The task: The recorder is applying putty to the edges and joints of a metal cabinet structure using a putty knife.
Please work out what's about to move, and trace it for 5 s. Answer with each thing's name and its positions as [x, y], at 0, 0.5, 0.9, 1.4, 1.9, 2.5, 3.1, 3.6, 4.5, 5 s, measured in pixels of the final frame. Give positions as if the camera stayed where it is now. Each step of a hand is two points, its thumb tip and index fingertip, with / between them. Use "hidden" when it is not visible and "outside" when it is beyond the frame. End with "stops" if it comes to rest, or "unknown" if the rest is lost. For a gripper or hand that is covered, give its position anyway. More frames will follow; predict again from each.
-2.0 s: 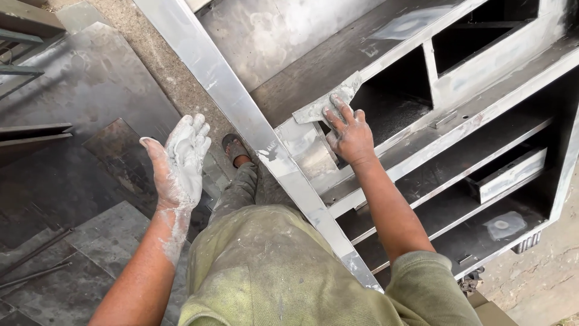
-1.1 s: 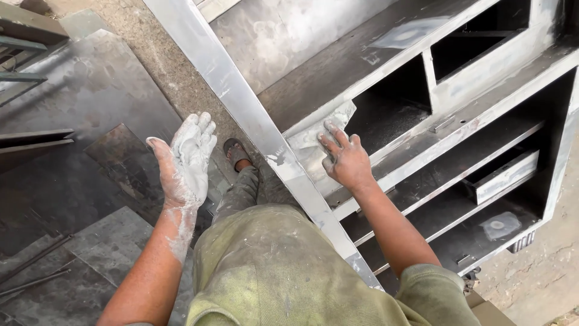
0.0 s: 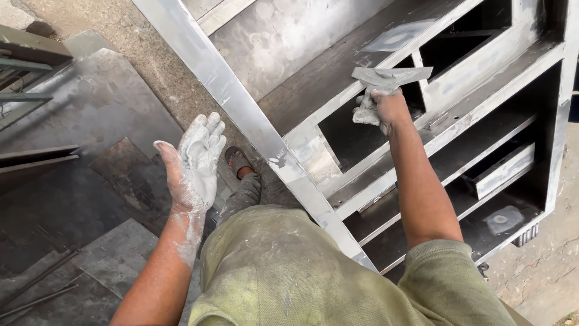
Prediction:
wide T-shaped putty knife: [384, 85] [346, 133] [408, 161] [316, 143] [358, 95] [363, 141] [466, 225] [395, 219] [437, 284] [439, 191]
left hand: [155, 147]/[202, 118] [199, 126]/[224, 95] [222, 99]/[241, 73] [185, 144]/[210, 112] [152, 167]/[182, 133] [219, 107]/[228, 75] [368, 155]/[389, 144] [497, 189]/[475, 189] [526, 237]/[536, 262] [514, 99]/[530, 84]
right hand: [371, 93]/[374, 85] [329, 157]/[334, 140] [382, 196]/[376, 166] [331, 159]/[316, 149] [350, 104]/[357, 99] [337, 171]/[346, 149] [458, 254]/[456, 222] [405, 255]/[401, 208] [413, 293]/[450, 290] [431, 216]/[442, 181]

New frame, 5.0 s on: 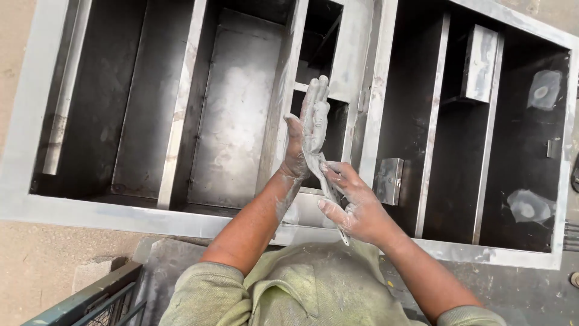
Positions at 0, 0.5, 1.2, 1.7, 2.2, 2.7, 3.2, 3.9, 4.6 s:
wide T-shaped putty knife: [326, 183] [302, 90] [303, 78] [295, 96] [302, 92] [305, 81] [304, 74] [321, 83] [293, 120]
left hand: [280, 114]/[309, 78] [195, 83]/[220, 79] [215, 84]/[236, 89] [216, 85]/[237, 90] [217, 89]/[238, 95] [218, 90]/[239, 95] [216, 90]/[238, 96] [209, 92]/[232, 98] [198, 99]/[214, 100]
right hand: [329, 205]/[328, 172] [292, 112]/[301, 94] [293, 99]/[304, 83] [287, 108]/[297, 92] [297, 105]/[304, 91] [297, 96]/[306, 83] [297, 91]/[306, 79] [313, 85]/[314, 87] [307, 130]/[301, 113]

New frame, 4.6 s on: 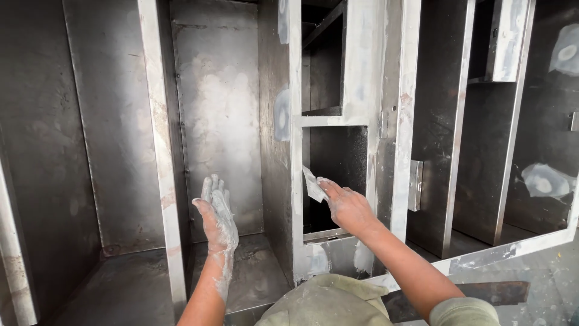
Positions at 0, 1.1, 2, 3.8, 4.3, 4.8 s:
wide T-shaped putty knife: [315, 186] outside outside outside outside outside
left hand: [193, 198]/[208, 174] outside/[453, 310] [507, 325]/[486, 323] outside outside outside
right hand: [334, 196]/[325, 176] outside outside outside outside outside

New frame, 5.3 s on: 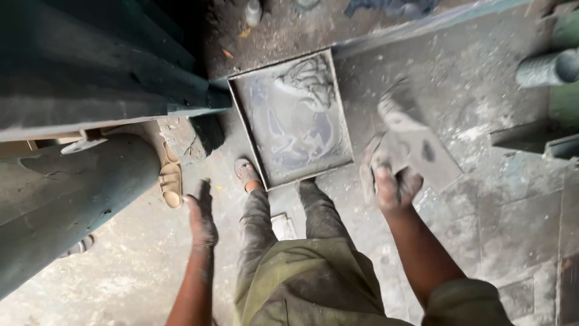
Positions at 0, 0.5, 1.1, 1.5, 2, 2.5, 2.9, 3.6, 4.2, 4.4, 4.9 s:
wide T-shaped putty knife: [407, 149] [335, 148] [298, 153] [307, 135] [296, 160] [281, 126] [282, 77] [283, 108] [318, 147] [324, 138] [296, 140]
left hand: [191, 197]/[208, 179] [215, 178]/[231, 179] [234, 192]/[242, 198] [282, 188]/[281, 185] [280, 187]/[281, 185] [280, 186]/[280, 185] [273, 184]/[279, 188] [281, 193]/[284, 197] [265, 207]/[260, 208] [265, 191]/[257, 193] [267, 191]/[260, 191]
right hand: [375, 162]/[379, 147] [333, 136]/[335, 133] [303, 143]/[305, 148] [321, 144]/[309, 139] [310, 167]/[301, 170] [289, 139]/[282, 133] [283, 94]/[283, 79] [280, 128]/[274, 116] [316, 156]/[318, 149] [321, 143]/[323, 145] [295, 135]/[293, 136]

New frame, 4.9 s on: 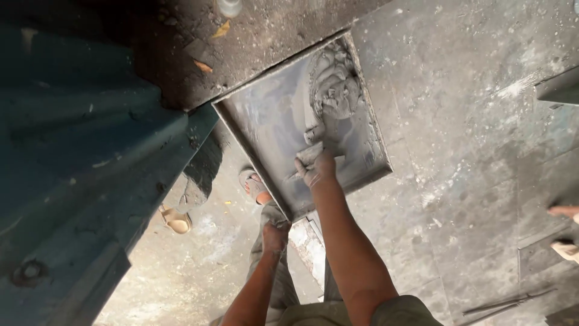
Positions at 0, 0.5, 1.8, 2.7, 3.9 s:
wide T-shaped putty knife: [315, 154] [329, 116] [311, 134] [321, 120] [326, 124]
left hand: [290, 221]/[281, 221] [287, 218]/[283, 215] [264, 226]/[263, 233] [254, 233]/[253, 237] [282, 212]/[292, 204]
right hand: [312, 147]/[310, 150] [339, 103]/[325, 102] [301, 162]/[304, 141] [323, 120]/[318, 117] [323, 143]/[335, 125]

